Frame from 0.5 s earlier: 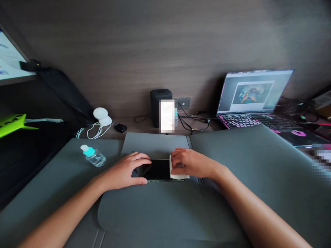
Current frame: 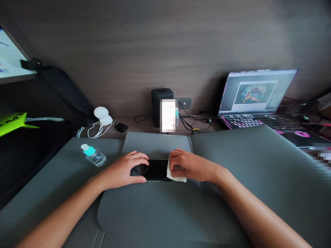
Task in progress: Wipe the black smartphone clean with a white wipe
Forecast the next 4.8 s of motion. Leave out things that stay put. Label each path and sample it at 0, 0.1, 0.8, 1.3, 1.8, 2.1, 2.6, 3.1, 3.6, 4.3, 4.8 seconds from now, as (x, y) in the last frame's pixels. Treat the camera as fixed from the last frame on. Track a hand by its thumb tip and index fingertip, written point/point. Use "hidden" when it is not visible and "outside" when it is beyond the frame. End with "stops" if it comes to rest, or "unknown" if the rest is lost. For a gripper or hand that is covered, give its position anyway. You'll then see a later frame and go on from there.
white wipe: (175, 172) (177, 173) (171, 175) (173, 176) (173, 179) (149, 169) (154, 172) (168, 171) (174, 171) (151, 166) (149, 167)
left hand: (145, 178)/(149, 167) (144, 178)/(149, 167) (146, 178)/(149, 167) (146, 178)/(150, 167) (143, 179)/(150, 162) (143, 181)/(151, 158) stops
right hand: (173, 176)/(176, 177) (174, 175)/(178, 177) (168, 176)/(170, 176) (168, 177)/(170, 178) (170, 179)/(172, 180) (154, 186)/(147, 175) (155, 182)/(157, 181) (170, 178)/(164, 170) (173, 173)/(174, 177) (155, 170)/(150, 167) (152, 179)/(148, 174)

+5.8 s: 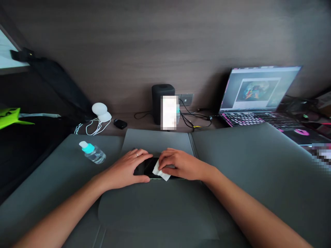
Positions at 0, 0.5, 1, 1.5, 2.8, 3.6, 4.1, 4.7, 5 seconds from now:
white wipe: (161, 172) (160, 173) (173, 168) (156, 172) (152, 165) (152, 165) (157, 164) (153, 170) (154, 168)
right hand: (161, 172)/(157, 173) (164, 176)/(159, 181) (174, 167)/(173, 172) (159, 175)/(154, 176) (155, 179)/(150, 172) (153, 177)/(152, 174) (158, 175)/(158, 176) (155, 178)/(154, 175) (155, 179)/(155, 176)

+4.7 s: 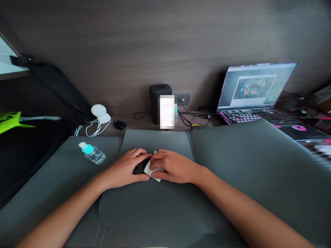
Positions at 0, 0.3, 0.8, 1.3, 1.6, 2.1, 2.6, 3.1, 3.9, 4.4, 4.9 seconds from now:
white wipe: (152, 169) (152, 167) (155, 168) (151, 167) (159, 168) (150, 167) (159, 174) (167, 175) (175, 177) (181, 174) (171, 167)
right hand: (153, 177)/(153, 174) (154, 178)/(153, 175) (153, 179)/(155, 177) (153, 180)/(150, 174) (153, 175)/(156, 174) (152, 181)/(149, 174) (159, 175)/(158, 178) (163, 174)/(164, 178) (173, 178)/(172, 180) (180, 175)/(179, 176) (170, 166)/(170, 169)

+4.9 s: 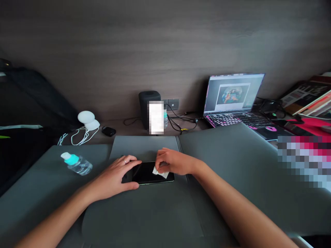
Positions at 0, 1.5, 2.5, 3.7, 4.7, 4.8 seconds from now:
white wipe: (161, 171) (165, 182) (162, 178) (160, 173) (169, 143) (169, 143)
right hand: (159, 170)/(159, 173) (156, 186)/(162, 179) (157, 176)/(161, 172) (156, 171)/(154, 172) (149, 188)/(141, 164) (160, 187)/(148, 164)

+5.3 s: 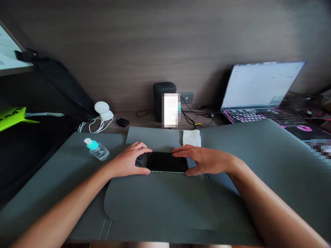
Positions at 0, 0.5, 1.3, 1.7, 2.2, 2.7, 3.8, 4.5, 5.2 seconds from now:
white wipe: (192, 138) (192, 138) (189, 138) (190, 140) (183, 145) (183, 163) (156, 167) (161, 170) (149, 157)
clear glass screen protector: (168, 161) (164, 148) (167, 144) stops
left hand: (149, 169)/(154, 152) (149, 156)/(152, 151) (147, 155)/(151, 141) (147, 158)/(152, 146) (147, 159)/(152, 148) (148, 159)/(152, 149) (147, 173)/(153, 152) (148, 173)/(154, 151) (148, 173)/(153, 146)

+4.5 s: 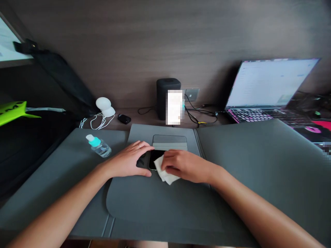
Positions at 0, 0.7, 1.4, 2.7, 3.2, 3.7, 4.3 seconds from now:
white wipe: (166, 171) (153, 157) (187, 170) (185, 169) (195, 133) (203, 136) (203, 136)
left hand: (150, 173)/(157, 150) (151, 172)/(156, 145) (150, 168)/(155, 150) (152, 167)/(156, 148) (151, 166)/(155, 146) (151, 160)/(154, 141) (151, 153)/(153, 139)
right hand: (166, 168)/(164, 173) (158, 164)/(153, 162) (189, 172)/(189, 176) (193, 170)/(187, 179) (198, 139)/(193, 139) (184, 140)/(183, 136) (182, 145)/(180, 147)

